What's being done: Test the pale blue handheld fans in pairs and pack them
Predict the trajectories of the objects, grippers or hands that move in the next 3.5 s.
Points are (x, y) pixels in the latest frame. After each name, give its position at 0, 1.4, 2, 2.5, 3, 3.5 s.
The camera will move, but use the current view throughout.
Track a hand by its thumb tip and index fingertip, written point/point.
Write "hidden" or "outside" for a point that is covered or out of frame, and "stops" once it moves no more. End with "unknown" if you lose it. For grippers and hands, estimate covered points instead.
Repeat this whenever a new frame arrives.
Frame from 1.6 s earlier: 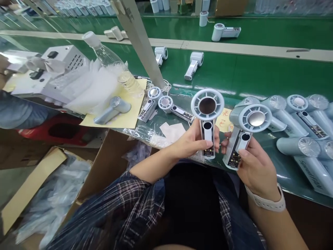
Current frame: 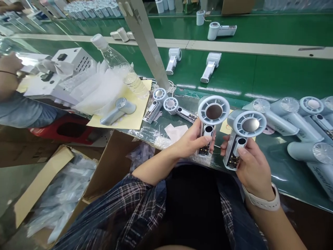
pale blue handheld fan: (211, 123) (207, 121) (228, 137) (211, 130) (224, 132) (222, 133)
pale blue handheld fan: (242, 136) (244, 138) (257, 146) (247, 141) (257, 137) (246, 139)
left hand: (216, 137)/(213, 126) (217, 135)/(205, 124) (226, 143)/(216, 131) (210, 131)/(217, 130) (220, 145)/(212, 130) (222, 142)/(213, 131)
right hand: (236, 144)/(231, 136) (247, 142)/(235, 138) (264, 151)/(248, 145) (257, 137)/(234, 138) (264, 137)/(258, 127) (253, 135)/(246, 129)

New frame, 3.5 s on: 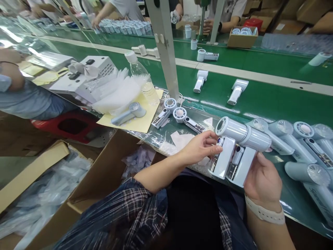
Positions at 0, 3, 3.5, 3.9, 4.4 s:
pale blue handheld fan: (200, 80) (216, 87) (201, 126) (201, 127) (203, 125)
pale blue handheld fan: (238, 90) (227, 81) (212, 119) (213, 124) (220, 119)
white charging cable: hidden (185, 145) (210, 159) (220, 165) (198, 193)
left hand: (228, 151)/(218, 142) (127, 188)/(153, 159) (190, 122)/(211, 122) (186, 126)/(208, 131) (184, 129)/(211, 134)
right hand: (254, 149)/(247, 143) (213, 89)/(218, 86) (205, 146)/(212, 134) (233, 142)/(238, 147) (210, 165)/(208, 172)

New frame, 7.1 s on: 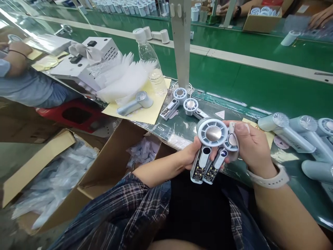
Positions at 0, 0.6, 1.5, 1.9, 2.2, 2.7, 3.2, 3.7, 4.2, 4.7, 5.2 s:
pale blue handheld fan: (207, 147) (211, 161) (242, 159) (234, 132) (236, 132) (225, 129) (226, 127) (224, 128) (222, 134) (263, 149) (261, 139)
pale blue handheld fan: (223, 156) (228, 171) (269, 160) (292, 153) (272, 145) (258, 146) (260, 148) (259, 148) (256, 148) (305, 163) (321, 176)
white wiping cloth: (234, 139) (223, 144) (243, 136) stops
left hand: (194, 136)/(211, 159) (212, 147)/(219, 170) (236, 165)/(233, 144) (245, 165)/(236, 137) (241, 158)/(233, 138) (232, 153)/(223, 135) (233, 147)/(222, 134) (234, 145)/(221, 133) (223, 135)/(217, 132) (253, 161)/(239, 141) (265, 146)/(265, 143)
right hand: (234, 123)/(221, 126) (217, 156)/(202, 139) unknown

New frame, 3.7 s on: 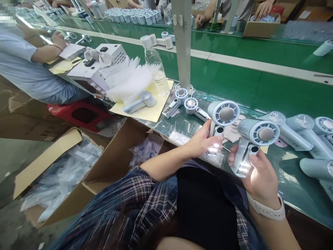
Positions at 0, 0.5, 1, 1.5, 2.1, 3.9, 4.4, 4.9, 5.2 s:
pale blue handheld fan: (221, 124) (219, 129) (251, 137) (250, 129) (252, 131) (235, 157) (177, 72) (208, 113) (236, 112)
pale blue handheld fan: (253, 142) (251, 143) (292, 151) (306, 163) (305, 153) (282, 174) (262, 142) (246, 117) (250, 112)
left hand: (229, 137)/(218, 129) (219, 129)/(215, 129) (240, 145)/(232, 133) (251, 133)/(256, 135) (245, 141)/(242, 129) (242, 157)/(247, 146) (229, 59)/(211, 61) (219, 127)/(223, 90) (228, 116)/(222, 93)
right hand: (249, 152)/(241, 145) (262, 143)/(240, 140) (295, 159)/(269, 152) (328, 162)/(289, 157) (313, 163)/(313, 145) (242, 173)/(265, 148) unknown

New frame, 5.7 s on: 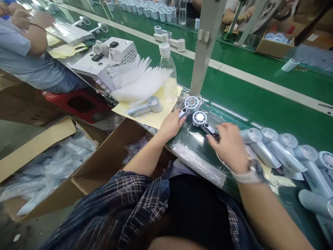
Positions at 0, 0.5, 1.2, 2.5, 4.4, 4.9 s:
pale blue handheld fan: (187, 108) (215, 138) (236, 135) (218, 136) (215, 155) (185, 139)
pale blue handheld fan: (205, 124) (235, 134) (255, 133) (236, 129) (231, 160) (202, 141)
white wiping cloth: (246, 153) (246, 153) (246, 153) (246, 153) (248, 150) (225, 113)
white charging cable: (221, 160) (221, 160) (228, 178) (219, 172) (215, 142) (215, 142)
left hand: (186, 118)/(183, 114) (219, 144)/(224, 141) (221, 118)/(236, 139) (205, 138)/(224, 143) (201, 144)/(217, 166) (169, 130)/(190, 150)
right hand: (213, 134)/(217, 129) (229, 148)/(226, 140) (230, 177)/(226, 175) (223, 166)/(219, 175) (240, 150)/(239, 130) (220, 111)/(214, 109)

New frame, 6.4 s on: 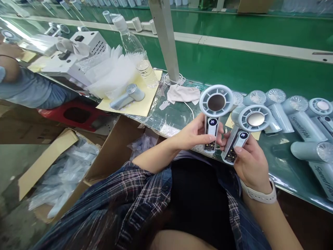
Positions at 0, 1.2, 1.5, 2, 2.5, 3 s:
pale blue handheld fan: (214, 115) (211, 112) (212, 113) (221, 120) (229, 114) (238, 115)
pale blue handheld fan: (247, 130) (244, 129) (244, 129) (247, 134) (259, 129) (291, 134)
left hand: (220, 140)/(218, 124) (218, 127)/(210, 119) (218, 126)/(209, 117) (215, 126)/(211, 120) (238, 128)/(235, 124) (235, 126)/(234, 114)
right hand: (234, 143)/(233, 133) (236, 138)/(232, 132) (234, 137)/(233, 131) (253, 135)/(236, 132) (265, 127)/(242, 124) (297, 136)/(276, 129)

